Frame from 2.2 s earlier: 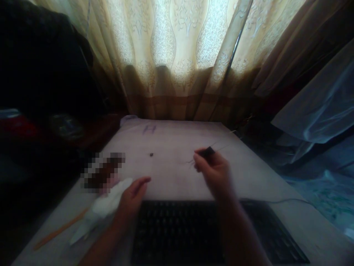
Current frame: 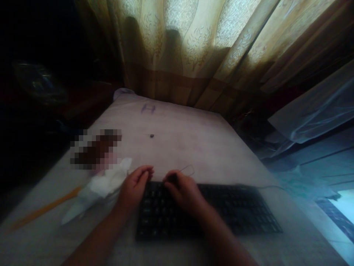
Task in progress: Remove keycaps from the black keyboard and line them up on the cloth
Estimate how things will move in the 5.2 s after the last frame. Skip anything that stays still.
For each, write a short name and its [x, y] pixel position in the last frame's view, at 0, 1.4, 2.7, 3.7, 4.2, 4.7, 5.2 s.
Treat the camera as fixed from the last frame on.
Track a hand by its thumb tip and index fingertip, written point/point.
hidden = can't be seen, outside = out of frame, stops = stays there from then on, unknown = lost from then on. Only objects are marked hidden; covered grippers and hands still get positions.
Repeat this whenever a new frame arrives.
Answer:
wire keycap puller with black handle: [173, 178] [170, 180] [165, 180] [170, 178] [170, 180] [171, 174] [171, 174]
right hand: [166, 183]/[165, 179] [164, 183]/[163, 179] [160, 184]/[155, 184] [163, 183]/[160, 183] [162, 183]/[159, 183] [163, 181]/[161, 182] [163, 180]/[160, 179]

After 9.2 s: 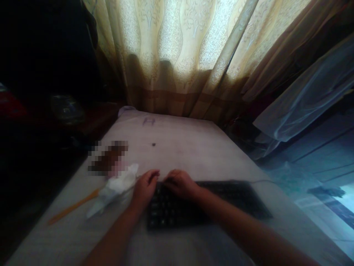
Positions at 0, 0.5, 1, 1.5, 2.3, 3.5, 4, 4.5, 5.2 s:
wire keycap puller with black handle: [169, 180] [171, 175] [170, 173] [171, 171] [168, 174] [177, 170] [183, 166] [180, 173] [169, 190]
small black keycap: hidden hidden hidden hidden hidden hidden hidden [153, 173] [160, 180]
left hand: [156, 176]/[158, 172] [156, 180]/[161, 178] [162, 183]/[164, 183] [162, 183]/[164, 183] [156, 183]/[158, 184] [157, 182]/[159, 184] [164, 186]/[165, 184] [153, 173]/[153, 173] [161, 176]/[159, 183]
right hand: [165, 184]/[162, 186] [166, 181]/[163, 181] [164, 181]/[162, 181] [168, 174]/[166, 176] [164, 179]/[162, 181] [172, 172]/[170, 175] [178, 166]/[176, 166] [181, 175]/[175, 175] [167, 186]/[160, 180]

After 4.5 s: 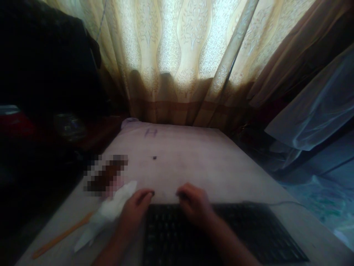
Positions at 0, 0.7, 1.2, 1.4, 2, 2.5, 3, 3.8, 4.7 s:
wire keycap puller with black handle: [182, 195] [168, 217] [168, 217] [176, 191] [169, 157] [167, 154] [167, 156] [156, 153] [162, 147]
small black keycap: [154, 157] [154, 157] [154, 157] [154, 157] [154, 157] [154, 157] [154, 157] [151, 154] [148, 152]
small black keycap: [152, 194] [159, 203] [163, 201] [168, 189] [163, 159] [162, 157] [162, 157] hidden [163, 158]
left hand: [151, 193]/[153, 193] [159, 199]/[158, 206] [161, 204]/[164, 204] [150, 195]/[152, 191] [145, 192]/[149, 190] stops
right hand: [182, 198]/[176, 197] [166, 211]/[159, 203] [169, 213]/[161, 206] [172, 192]/[166, 187] [165, 159]/[163, 158] [164, 156]/[163, 155] [164, 158]/[163, 157] [151, 154]/[151, 153] [159, 148]/[159, 149]

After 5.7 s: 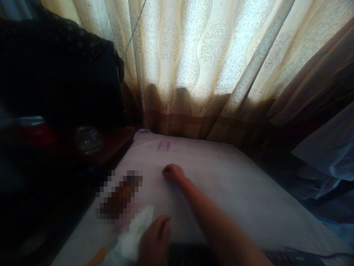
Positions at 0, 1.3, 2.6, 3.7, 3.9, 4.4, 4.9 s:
wire keycap puller with black handle: [168, 171] [176, 172] [172, 172] [182, 173] [179, 173] [174, 171] [174, 170]
right hand: [165, 173]/[163, 171] [173, 174]/[171, 172] [169, 174]/[168, 172] [179, 176]/[178, 173] [176, 175]/[173, 170] [170, 171]/[170, 171] [172, 171]/[173, 170]

